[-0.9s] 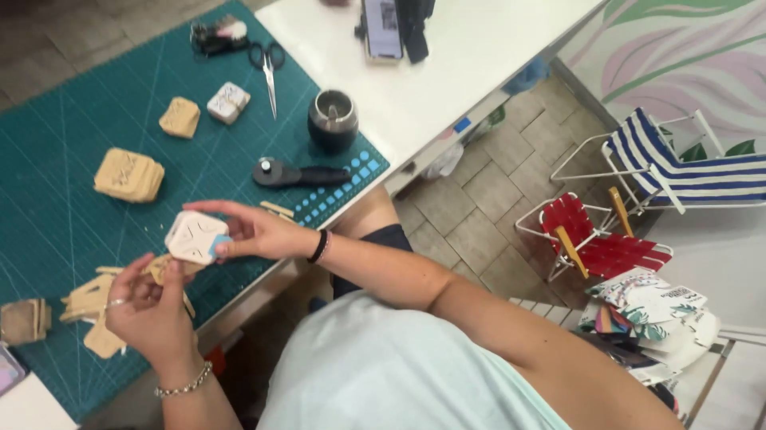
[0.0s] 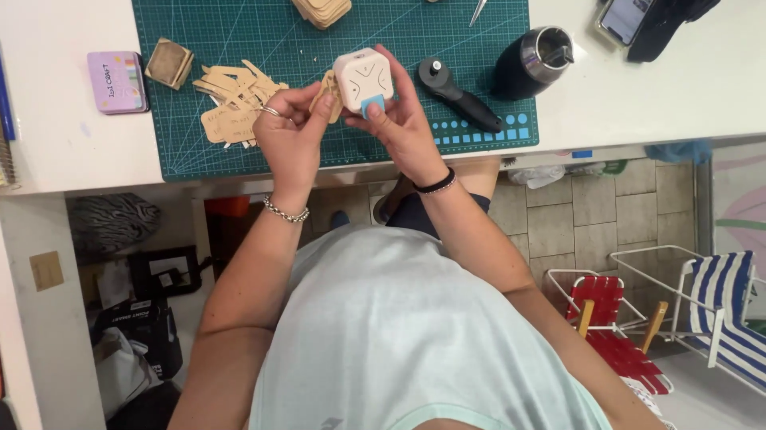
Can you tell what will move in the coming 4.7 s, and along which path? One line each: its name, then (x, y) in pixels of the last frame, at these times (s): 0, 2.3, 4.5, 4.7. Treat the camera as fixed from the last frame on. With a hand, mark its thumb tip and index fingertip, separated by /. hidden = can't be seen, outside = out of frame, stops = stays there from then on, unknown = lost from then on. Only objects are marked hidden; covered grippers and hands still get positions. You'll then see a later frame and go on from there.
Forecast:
white corner punch with blue button: (364, 80) (484, 92) (473, 99) (436, 102)
left hand: (329, 97)/(318, 86) (431, 66)/(405, 49) outside (333, 11)/outside
right hand: (369, 108)/(379, 50) (482, 116)/(509, 77) (472, 120)/(494, 78) (433, 125)/(451, 79)

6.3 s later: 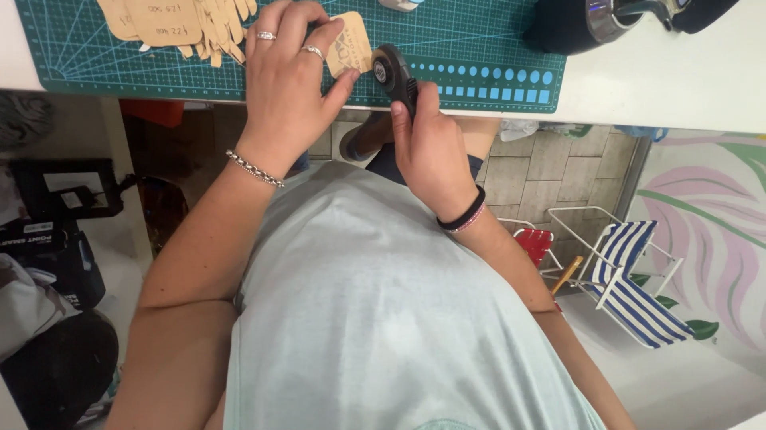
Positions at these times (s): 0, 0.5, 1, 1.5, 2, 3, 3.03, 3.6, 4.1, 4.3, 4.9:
black rotary cutter: (397, 81) (389, 72) (372, 58) (370, 48) (367, 36) (415, 21) (420, 27) (374, 68) (361, 62) (356, 56) (349, 54)
printed kraft paper tag: (348, 44) (347, 40) (342, 40) (341, 36) (340, 36) (322, 38) (322, 37) (327, 41) stops
left hand: (357, 66)/(338, 26) (354, 65)/(340, 36) (349, 63)/(336, 33) (346, 65)/(333, 32) (346, 63)/(334, 31) (281, 38)/(330, 20) (271, 30)/(322, 12) (329, 55)/(322, 6) (332, 56)/(322, 13) (331, 58)/(317, 24) (331, 58)/(306, 50)
right hand: (397, 105)/(412, 94) (392, 103)/(413, 104) (388, 106)/(419, 85) (393, 104)/(426, 75) (393, 94)/(420, 75) (416, 56)/(444, 40) (422, 61)/(446, 49) (376, 93)/(401, 90) stops

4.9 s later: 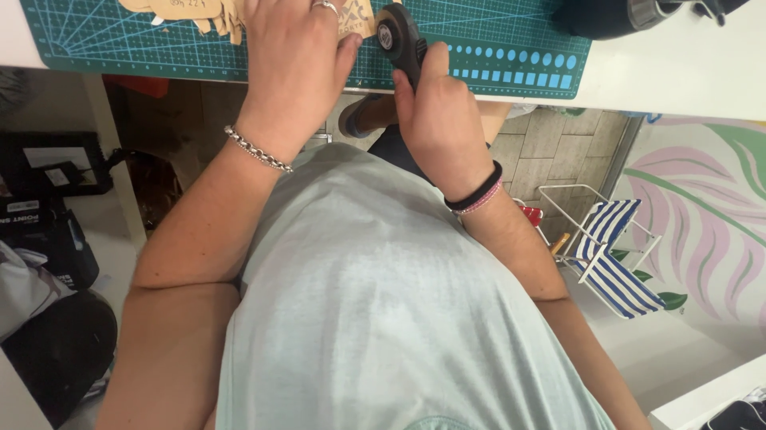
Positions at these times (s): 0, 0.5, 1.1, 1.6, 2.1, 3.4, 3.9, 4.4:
black rotary cutter: (403, 44) (401, 45) (400, 40) (394, 29) (388, 15) (417, 65) (404, 61) (395, 46)
printed kraft paper tag: (354, 18) (355, 18) (358, 19) (357, 18) (357, 17) (350, 34) stops
left hand: (357, 37)/(332, 28) (356, 38)/(323, 46) (352, 36)/(337, 31) (343, 32)/(335, 27) (343, 27)/(336, 12) (357, 57)/(299, 60) unknown
right hand: (397, 75)/(425, 73) (396, 77)/(425, 73) (400, 76)/(436, 44) (402, 64)/(433, 35) (397, 54)/(433, 13) (407, 87)/(434, 88) (401, 88)/(427, 73) (399, 79)/(428, 53)

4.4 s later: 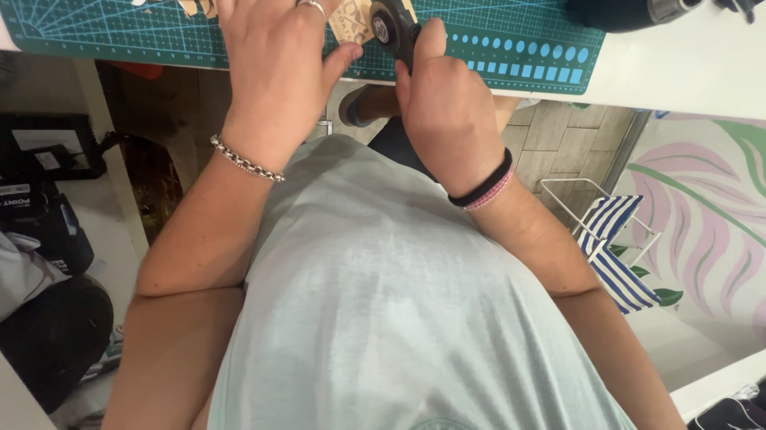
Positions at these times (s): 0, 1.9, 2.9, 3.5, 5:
black rotary cutter: (397, 32) (544, 11) stops
printed kraft paper tag: (352, 21) outside (399, 11) (403, 3) outside
left hand: (359, 44)/(338, 1) outside (397, 21)/outside (401, 15)/outside (391, 7)/outside
right hand: (401, 68)/(432, 41) outside (441, 30)/outside (461, 36)/outside (448, 15)/outside

